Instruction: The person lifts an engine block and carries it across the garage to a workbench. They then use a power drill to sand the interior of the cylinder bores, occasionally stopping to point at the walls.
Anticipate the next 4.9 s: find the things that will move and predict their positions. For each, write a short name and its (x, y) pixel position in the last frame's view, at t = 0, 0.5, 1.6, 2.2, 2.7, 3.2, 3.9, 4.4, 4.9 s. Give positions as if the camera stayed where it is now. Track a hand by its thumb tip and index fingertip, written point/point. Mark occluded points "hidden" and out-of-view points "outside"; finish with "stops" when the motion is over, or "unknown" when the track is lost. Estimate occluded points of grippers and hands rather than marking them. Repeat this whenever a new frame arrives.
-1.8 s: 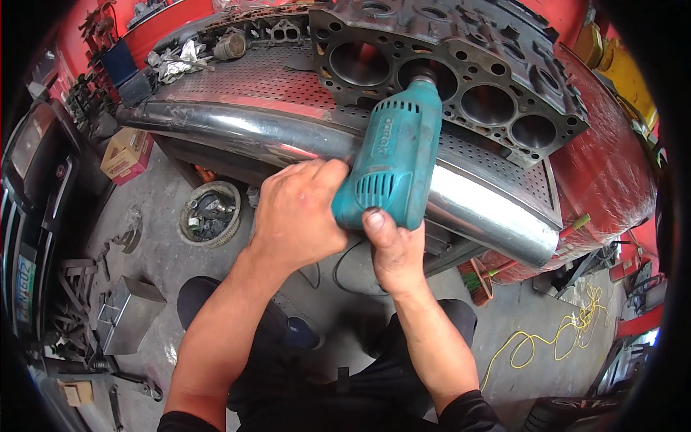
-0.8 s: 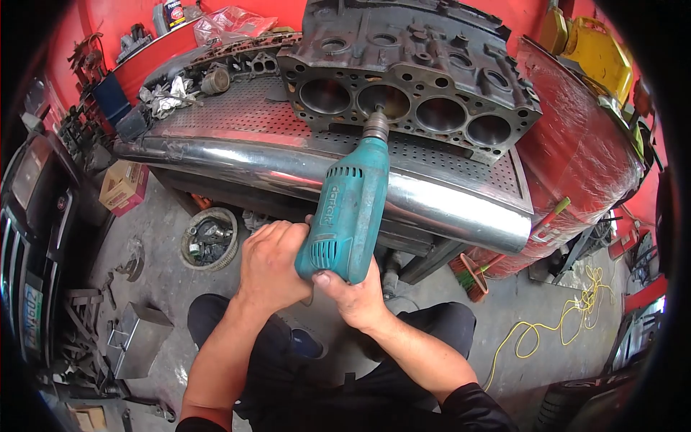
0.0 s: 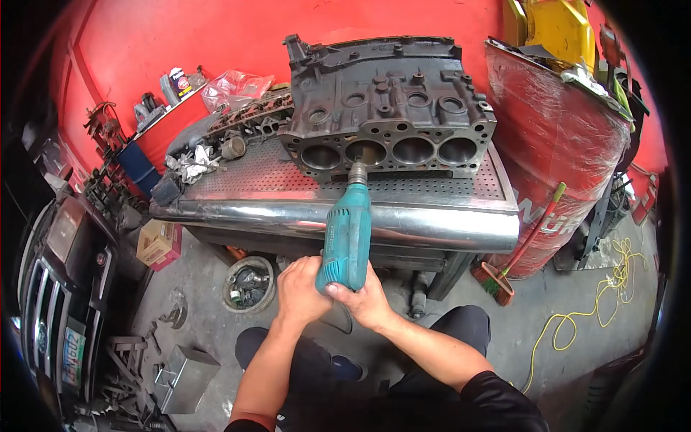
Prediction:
teal power drill with sanding attachment: (349, 233) (349, 237) (349, 229) (350, 234) (350, 242) (354, 231) (354, 228) (356, 205) (358, 185)
left hand: (331, 280)/(324, 265) (330, 283)/(323, 269) (332, 278)/(325, 266) (331, 281)/(324, 267) (331, 287)/(325, 274) (335, 279)/(328, 264) (335, 276)/(328, 261) (338, 254)/(330, 239) (341, 229)/(331, 217)

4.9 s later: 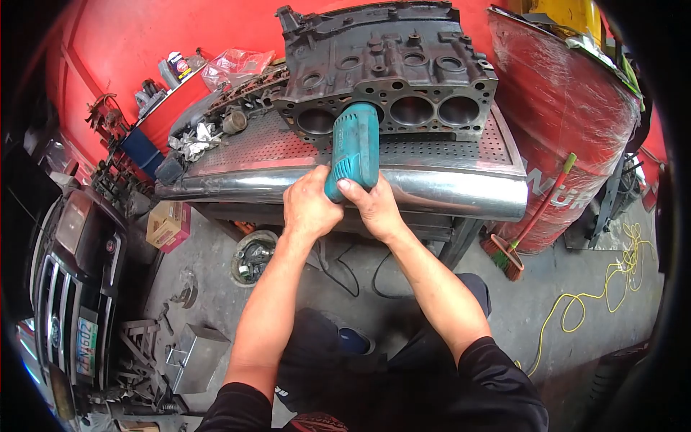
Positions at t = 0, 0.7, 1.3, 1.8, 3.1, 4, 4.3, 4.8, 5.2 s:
teal power drill with sanding attachment: (355, 147) (361, 144) (354, 186) (353, 199) (365, 144) (361, 186) (359, 198) (356, 210) (360, 190)
left hand: (339, 193)/(329, 181) (344, 190)/(333, 175) (334, 232)/(330, 221) (338, 246)/(331, 232) (349, 183)/(337, 172) (341, 231)/(334, 219) (340, 247)/(333, 231) (333, 259)/(330, 242) (341, 239)/(335, 222)
right hand: (338, 185)/(346, 162) (346, 177)/(349, 161) (337, 240)/(353, 193) (336, 255)/(353, 205) (354, 168)/(350, 156) (345, 234)/(349, 202) (340, 252)/(348, 214) (337, 266)/(345, 223) (341, 242)/(348, 205)

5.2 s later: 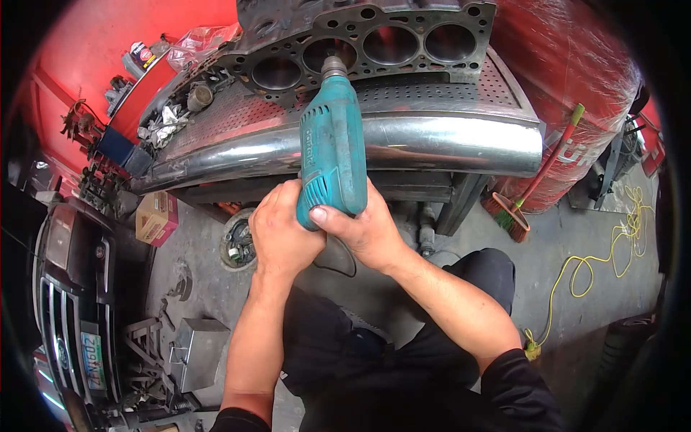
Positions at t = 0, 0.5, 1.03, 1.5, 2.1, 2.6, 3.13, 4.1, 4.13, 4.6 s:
teal power drill with sanding attachment: (334, 146) (330, 107) (332, 93) (331, 90) (328, 136) (326, 161) (325, 164) (325, 146) (325, 146) (324, 124)
left hand: (317, 210)/(306, 189) (315, 172)/(301, 159) (315, 152)/(301, 139) (315, 145)/(302, 130) (314, 198)/(299, 183) (310, 224)/(299, 200) (309, 229)/(297, 205) (311, 210)/(298, 188) (311, 210)/(297, 186) (313, 189)/(297, 172)
right hand: (311, 215)/(320, 166) (307, 160)/(316, 130) (313, 129)/(318, 115) (315, 120)/(318, 114) (305, 199)/(317, 161) (303, 233)/(314, 185) (300, 237)/(313, 188) (302, 215)/(314, 170) (302, 213)/(314, 169) (299, 183)/(312, 146)

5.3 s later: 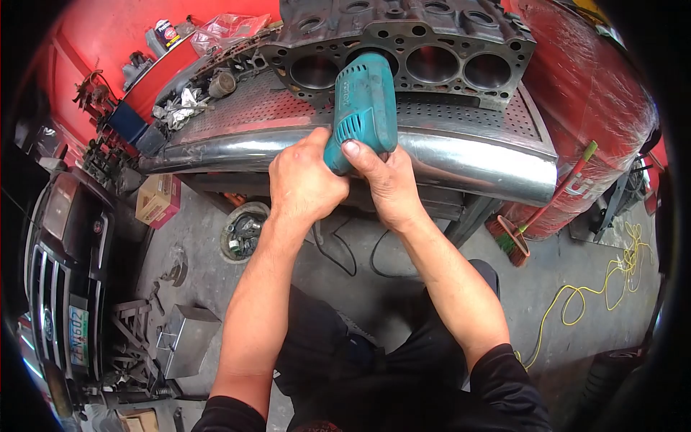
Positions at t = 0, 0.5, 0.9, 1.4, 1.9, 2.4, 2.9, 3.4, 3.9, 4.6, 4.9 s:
teal power drill with sanding attachment: (364, 106) (369, 100) (373, 97) (367, 117) (358, 149) (354, 167) (354, 178) (354, 179) (356, 162) (355, 179) (354, 178)
left hand: (340, 167)/(327, 150) (346, 157)/(333, 140) (348, 148)/(337, 133) (341, 177)/(330, 159) (336, 211)/(322, 195) (325, 230)/(318, 207) (325, 241)/(317, 218) (323, 241)/(318, 218) (328, 226)/(320, 204) (324, 241)/(317, 222) (326, 240)/(319, 219)
right hand: (344, 146)/(348, 128) (351, 132)/(354, 118) (358, 124)/(358, 111) (349, 162)/(351, 138) (331, 214)/(344, 169) (323, 237)/(341, 186) (321, 251)/(340, 196) (318, 251)/(340, 194) (322, 232)/(342, 181) (319, 251)/(340, 197) (319, 249)/(340, 196)

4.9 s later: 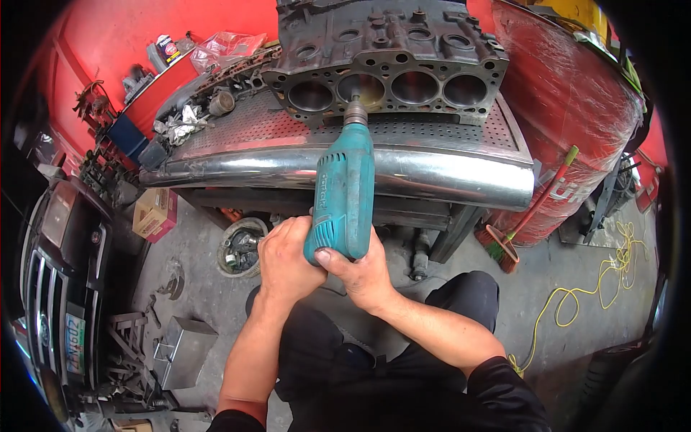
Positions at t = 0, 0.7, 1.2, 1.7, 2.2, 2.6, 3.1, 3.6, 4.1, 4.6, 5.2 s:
teal power drill with sanding attachment: (345, 191) (349, 180) (347, 188) (349, 173) (345, 197) (351, 165) (349, 200) (350, 171) (347, 194) (349, 178) (345, 191)
left hand: (321, 247)/(315, 228) (327, 236)/(318, 217) (324, 244)/(316, 225) (326, 231)/(317, 212) (320, 253)/(314, 234) (329, 224)/(320, 205) (324, 255)/(316, 237) (328, 229)/(318, 211) (323, 251)/(315, 232) (328, 234)/(319, 215) (322, 249)/(314, 230)
right hand: (316, 253)/(333, 207) (321, 240)/(337, 196) (318, 250)/(336, 202) (321, 234)/(338, 189) (316, 261)/(334, 211) (324, 224)/(340, 183) (319, 265)/(337, 216) (323, 230)/(339, 190) (318, 258)/(335, 211) (322, 236)/(339, 193) (318, 255)/(336, 208)

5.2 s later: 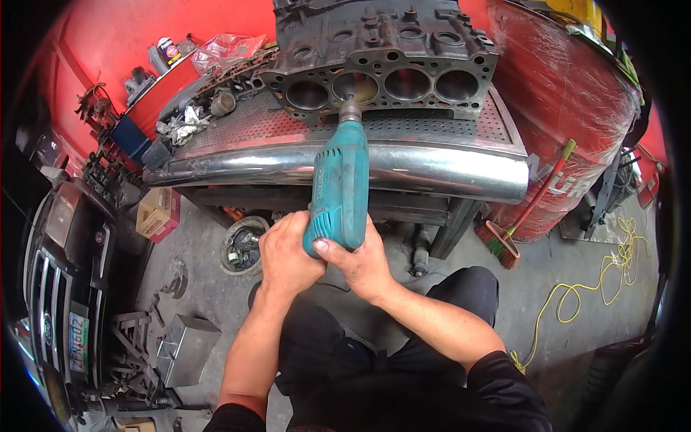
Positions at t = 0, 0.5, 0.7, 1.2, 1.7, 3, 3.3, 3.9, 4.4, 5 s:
teal power drill with sanding attachment: (340, 185) (344, 172) (345, 154) (341, 191) (343, 166) (345, 155) (343, 163) (341, 187) (342, 179) (333, 214)
left hand: (320, 241)/(311, 222) (324, 229)/(315, 208) (330, 212)/(319, 194) (321, 246)/(312, 227) (326, 224)/(317, 205) (329, 212)/(318, 196) (328, 223)/(317, 206) (323, 245)/(313, 226) (323, 237)/(314, 221) (317, 272)/(307, 254)
right hand: (314, 245)/(332, 201) (319, 228)/(334, 189) (322, 206)/(336, 174) (313, 250)/(331, 206) (318, 221)/(335, 182) (321, 205)/(336, 173) (319, 219)/(335, 183) (313, 247)/(332, 202) (314, 236)/(333, 197) (302, 278)/(324, 233)

